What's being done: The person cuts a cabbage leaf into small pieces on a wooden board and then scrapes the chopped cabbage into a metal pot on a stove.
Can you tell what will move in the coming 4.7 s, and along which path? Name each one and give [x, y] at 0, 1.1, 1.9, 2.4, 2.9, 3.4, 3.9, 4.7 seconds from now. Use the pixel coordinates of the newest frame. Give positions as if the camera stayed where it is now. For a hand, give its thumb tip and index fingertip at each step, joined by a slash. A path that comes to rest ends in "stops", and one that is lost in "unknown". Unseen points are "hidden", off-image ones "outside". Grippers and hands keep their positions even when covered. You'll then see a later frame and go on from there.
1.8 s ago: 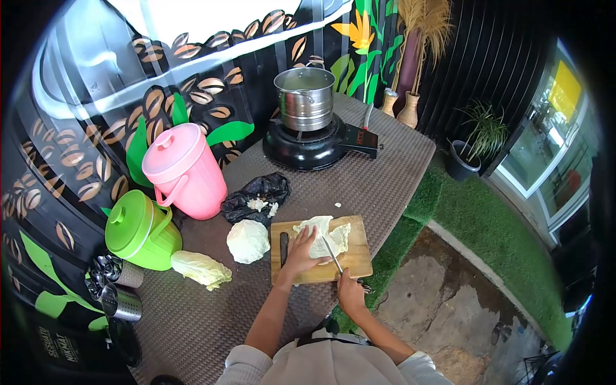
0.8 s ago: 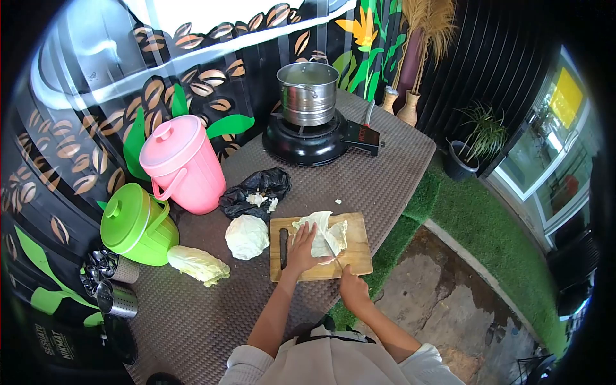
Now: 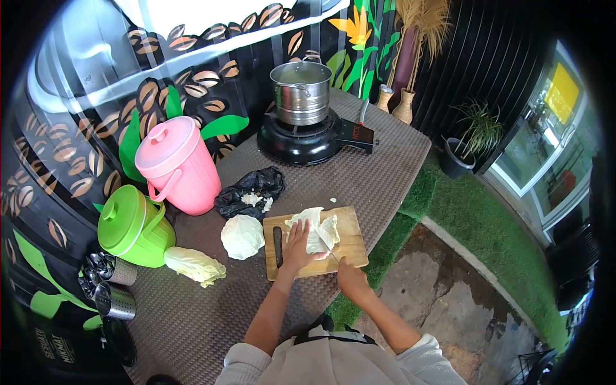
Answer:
kitchen knife with black handle: [330, 250] [326, 252] [313, 230] [326, 255] [316, 243] [324, 249] [325, 227] [333, 215]
pale cabbage leaf: [316, 230] [315, 231] [312, 225] [317, 233] [317, 233] [330, 229] [321, 225] [330, 219]
broad pale cabbage leaf piece: hidden hidden hidden hidden hidden [301, 247] [289, 253] [278, 245]
left hand: [326, 256]/[306, 220] [315, 245]/[309, 233] [314, 248]/[310, 234] [317, 251]/[312, 238] [314, 255]/[311, 240] [312, 255]/[308, 240] [295, 255]/[294, 245] [298, 252]/[301, 255]
right hand: [344, 273]/[345, 267] [333, 271]/[339, 268] [318, 247]/[323, 242] [337, 276]/[340, 269] [326, 263]/[329, 256] [332, 268]/[337, 261] [332, 245]/[336, 228] [333, 236]/[339, 231]

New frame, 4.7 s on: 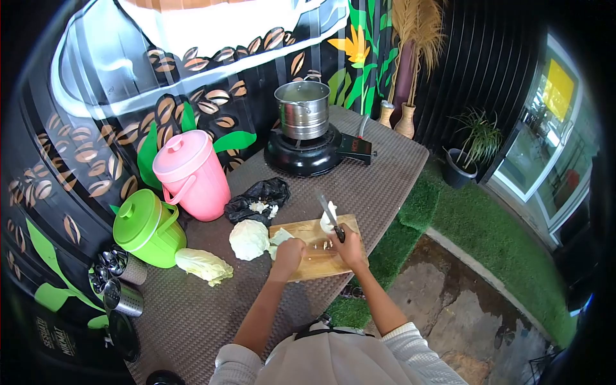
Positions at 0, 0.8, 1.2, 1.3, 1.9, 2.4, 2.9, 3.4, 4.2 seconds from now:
kitchen knife with black handle: [331, 217] [348, 231] [360, 242] [361, 241] [346, 247] [337, 257] [333, 252] [335, 255] [326, 257]
pale cabbage leaf: [329, 221] [324, 235] [333, 238] [334, 241] [335, 236] stops
left hand: [299, 251]/[303, 254] [323, 241]/[316, 224] [332, 243]/[335, 230] [333, 242]/[336, 231] [332, 247]/[328, 243] [324, 248]/[322, 244] [321, 246]/[319, 244] [326, 257]/[324, 248] [293, 254]/[285, 234]
right hand: [331, 235]/[337, 232] [341, 246]/[341, 250] [357, 252]/[353, 255] [359, 254]/[356, 256] [350, 262]/[354, 260] [340, 268]/[347, 268] [335, 264]/[341, 265] [340, 265]/[343, 269] [332, 265]/[337, 272]

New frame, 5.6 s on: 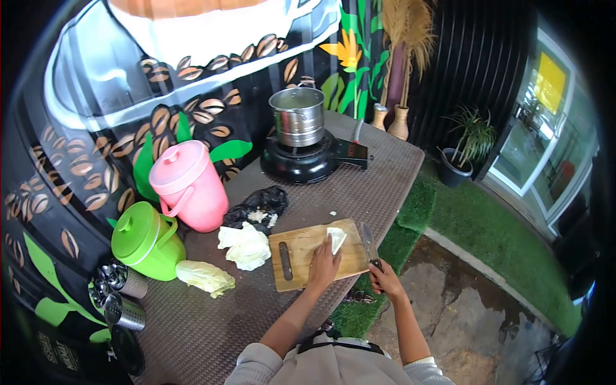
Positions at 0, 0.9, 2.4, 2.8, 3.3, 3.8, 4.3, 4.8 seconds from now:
kitchen knife with black handle: [370, 246] [323, 270] [342, 255] [334, 253] [336, 251] [334, 253] [334, 260] [330, 258]
pale cabbage leaf: [336, 239] [304, 231] [323, 253] [323, 254] [324, 255] [323, 254] stops
left hand: [341, 254]/[329, 236] [295, 237]/[297, 237] [327, 255]/[324, 249] stops
right hand: [370, 266]/[375, 270] [331, 281]/[337, 281] [348, 270]/[353, 267] [342, 268]/[347, 267] [342, 267]/[348, 268] [338, 270]/[344, 268] [336, 278]/[343, 276] [336, 280]/[341, 274]

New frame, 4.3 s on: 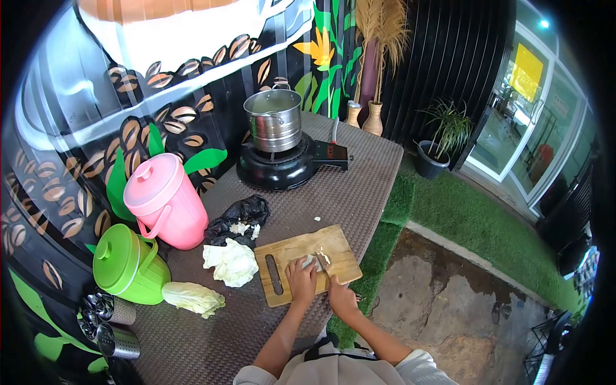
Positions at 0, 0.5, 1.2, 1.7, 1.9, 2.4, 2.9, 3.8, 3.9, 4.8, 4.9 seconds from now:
kitchen knife with black handle: [324, 269] [321, 266] [322, 272] [323, 272] [320, 264] [320, 263] [316, 262] [316, 268] [314, 261] stops
right hand: [329, 286]/[335, 283] [330, 288]/[333, 282] [331, 291]/[333, 287] [329, 290]/[331, 285] [328, 279]/[329, 274] [327, 279]/[330, 272] [322, 280]/[325, 271] [324, 287]/[328, 279] [321, 280]/[325, 275] [320, 283]/[325, 277] [321, 277]/[325, 272]

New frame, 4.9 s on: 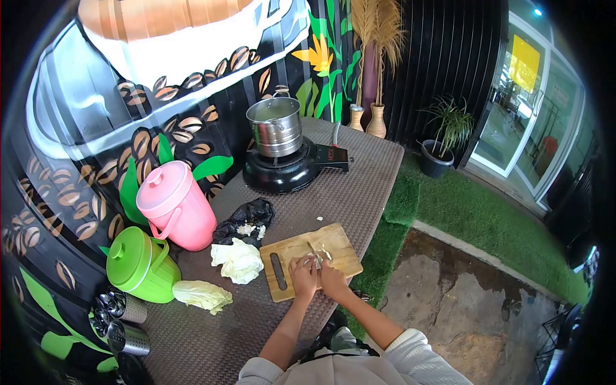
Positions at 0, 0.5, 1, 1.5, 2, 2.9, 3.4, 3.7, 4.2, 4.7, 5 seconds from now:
right hand: [322, 273]/[326, 268] [325, 275]/[328, 269] [327, 280]/[328, 272] [326, 278]/[329, 270] [325, 282]/[327, 270] [324, 273]/[328, 260] [324, 281]/[327, 271] stops

